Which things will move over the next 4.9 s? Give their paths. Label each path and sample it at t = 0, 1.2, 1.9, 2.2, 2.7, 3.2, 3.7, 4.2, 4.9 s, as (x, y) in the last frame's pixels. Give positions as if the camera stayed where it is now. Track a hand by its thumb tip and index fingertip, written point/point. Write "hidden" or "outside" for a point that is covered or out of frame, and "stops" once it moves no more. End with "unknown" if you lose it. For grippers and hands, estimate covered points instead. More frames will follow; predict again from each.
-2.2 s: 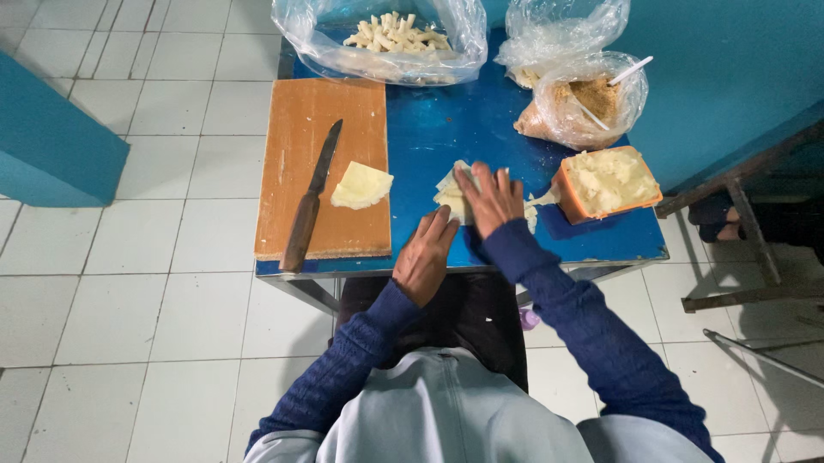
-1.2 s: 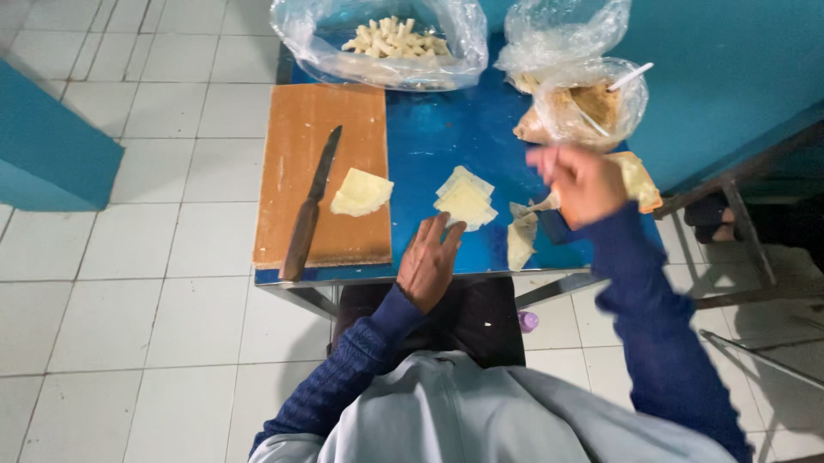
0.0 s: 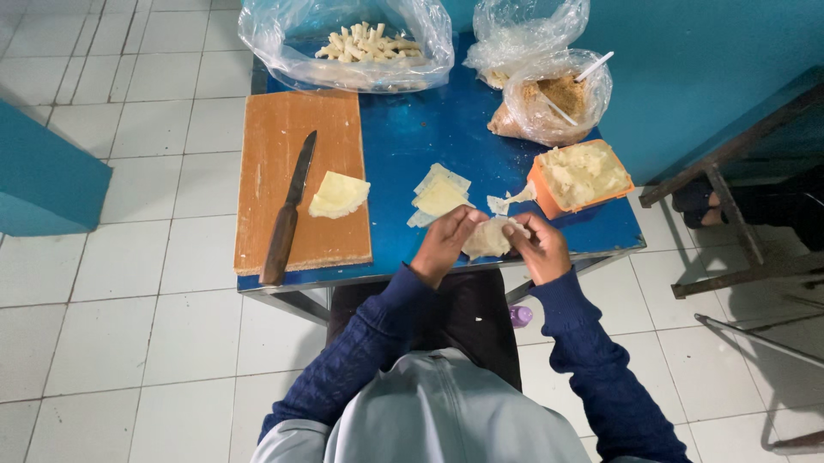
torn pastry wrapper: (489, 237) (489, 236) (481, 266) (453, 256) (436, 252) (501, 224) stops
left hand: (478, 215)/(486, 220) (508, 252)/(505, 218) (500, 257)/(495, 260) (460, 238)/(455, 235) (449, 250)/(439, 214) (432, 234)/(434, 201) (443, 249)/(442, 220) (425, 225)/(413, 219) (419, 222)/(422, 211)
right hand: (506, 228)/(507, 228) (514, 234)/(509, 226) (507, 213)/(510, 211) (524, 213)/(514, 202) (527, 219)/(517, 201) (525, 221)/(522, 186) (625, 69)/(612, 70) (583, 110)/(586, 114) (590, 111)/(593, 111)

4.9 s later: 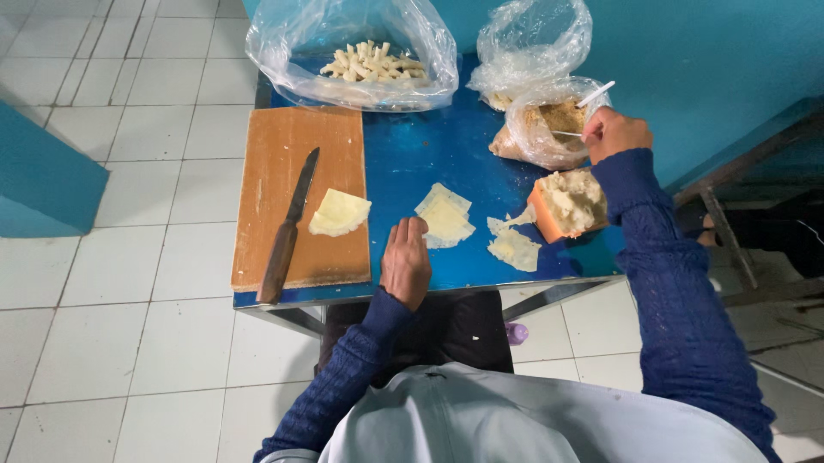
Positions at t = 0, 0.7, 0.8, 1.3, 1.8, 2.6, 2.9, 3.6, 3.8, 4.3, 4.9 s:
white plastic spoon: (564, 132) (584, 123) (588, 127) (468, 227) (464, 229) (566, 136) stops
left hand: (418, 240)/(421, 229) (421, 240)/(420, 228) (420, 239)/(418, 225) (422, 232)/(417, 217) (426, 228)/(420, 211) (443, 247)/(437, 216) (456, 252)/(454, 211) (448, 251)/(443, 226) (443, 245)/(442, 229) (433, 222)/(437, 220) (433, 223)/(432, 222)
right hand: (590, 134)/(593, 134) (614, 132)/(615, 137) (618, 135)/(618, 139) (502, 236)/(506, 235) (504, 235)/(502, 236) (486, 223)/(483, 216) (473, 231)/(478, 221) (459, 228)/(460, 224) (454, 219)/(458, 215) (448, 232)/(449, 225) (444, 225)/(447, 220)

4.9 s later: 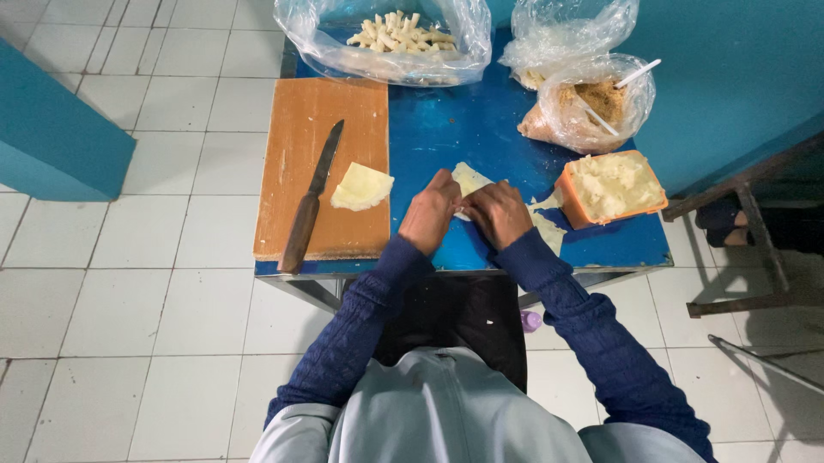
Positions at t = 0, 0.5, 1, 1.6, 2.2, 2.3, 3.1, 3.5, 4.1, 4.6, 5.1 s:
white plastic spoon: (599, 118) (599, 118) (599, 118) (598, 117) (598, 116) (602, 109) (613, 113) (622, 117) (622, 119) (497, 205) (498, 211)
thin pastry wrapper for a roll: (462, 207) (466, 200) (467, 183) (446, 22) hidden hidden hidden hidden hidden hidden hidden
left hand: (453, 204)/(452, 203) (444, 219)/(455, 196) (440, 238)/(456, 209) (445, 235)/(458, 211) (450, 212)/(442, 196) (453, 210)/(442, 199) (444, 204)/(442, 200) (447, 199)/(446, 196) (454, 205)/(452, 188) (449, 203)/(448, 182) (457, 202)/(457, 182)
right hand: (464, 207)/(468, 203) (477, 213)/(463, 193) (469, 191)/(455, 148) (523, 8)/outside (611, 133)/(623, 133) (614, 116)/(626, 117) (643, 114)/(644, 124) (651, 117)/(652, 124) (660, 132)/(658, 137) (530, 208)/(531, 210) (529, 224)/(530, 222)

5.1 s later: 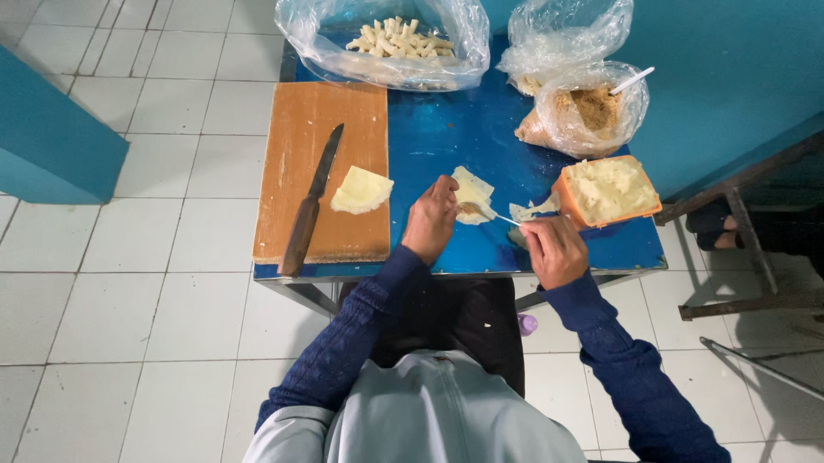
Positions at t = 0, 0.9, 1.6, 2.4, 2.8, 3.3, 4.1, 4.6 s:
thin pastry wrapper for a roll: (471, 202) (476, 199) (470, 207) (466, 206) (465, 204) (463, 189) (464, 15) hidden
left hand: (454, 206)/(454, 186) (477, 224)/(479, 192) (472, 226)/(466, 200) (455, 205)/(459, 201) (461, 201)/(457, 195) (446, 197)/(442, 181) (451, 203)/(438, 189) (437, 202)/(444, 194)
right hand: (526, 228)/(527, 226) (495, 213)/(502, 207) (486, 214)/(482, 208) (473, 207)/(475, 201) (470, 203)/(475, 200) (481, 202)/(465, 178) (508, 14)/outside (593, 130)/(603, 125)

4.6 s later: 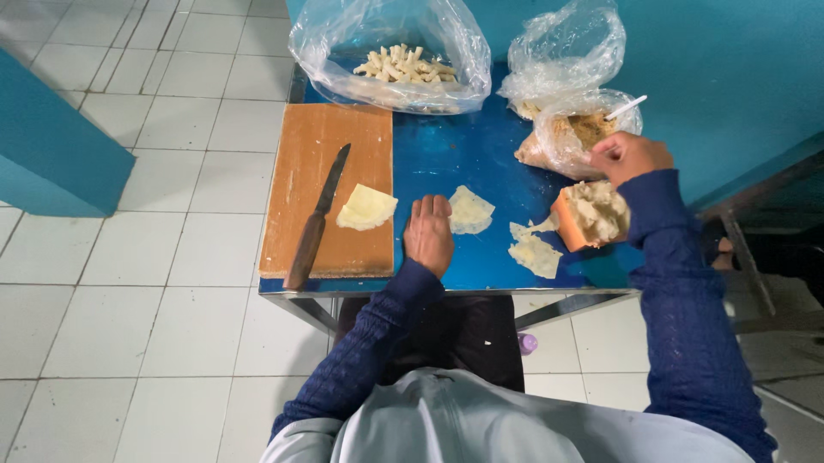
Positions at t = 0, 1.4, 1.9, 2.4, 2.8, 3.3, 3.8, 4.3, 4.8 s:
white plastic spoon: hidden (610, 142) (533, 191) (486, 217) (568, 169) (602, 153) stops
left hand: (438, 219)/(445, 212) (446, 219)/(445, 199) (450, 215)/(441, 196) (458, 212)/(451, 192) (462, 217)/(453, 198) (458, 232)/(463, 212) (462, 238)/(462, 213) (467, 236)/(462, 217) (452, 204)/(460, 200)
right hand: (590, 152)/(599, 147) (630, 144)/(627, 141) (561, 203)/(559, 196) (521, 224)/(514, 220) (596, 191)/(583, 180) (495, 219)/(494, 212) (485, 214)/(480, 208) (478, 212)/(482, 207) (473, 212)/(470, 206)

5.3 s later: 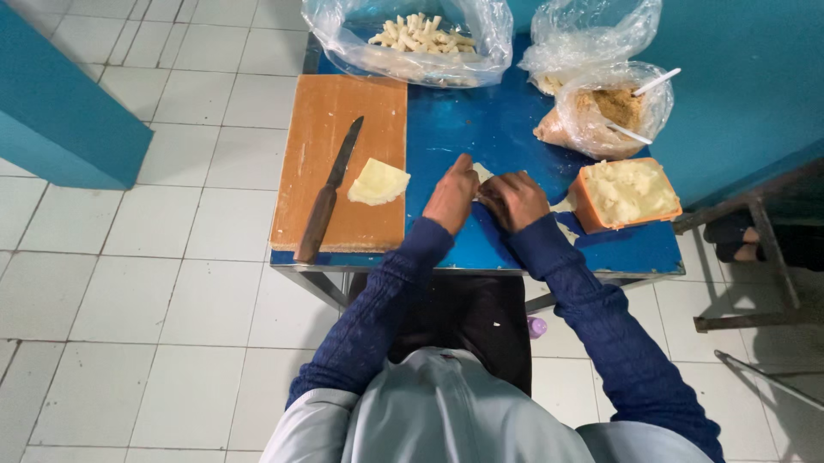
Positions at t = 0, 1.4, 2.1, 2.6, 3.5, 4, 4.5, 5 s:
white plastic spoon: (627, 132) (627, 132) (621, 132) (616, 128) (508, 199) (485, 226) (557, 164) (619, 124)
thin pastry wrapper for a roll: (479, 186) (481, 166) hidden hidden hidden hidden hidden hidden
thin translucent pastry wrapper: hidden (483, 188) (493, 185) (470, 222) stops
left hand: (470, 185)/(471, 185) (461, 182)/(458, 180) (486, 174)/(483, 155) (447, 225)/(441, 195) (447, 225)/(440, 190) (458, 223)/(450, 188) (458, 235)/(458, 198) (469, 248)/(467, 204)
right hand: (482, 194)/(489, 189) (474, 162)/(472, 116) (635, 121)/(642, 121) (629, 124)/(629, 125) (542, 211)/(535, 205) (522, 234)/(511, 228) (600, 195)/(599, 191) (497, 228)/(504, 219)

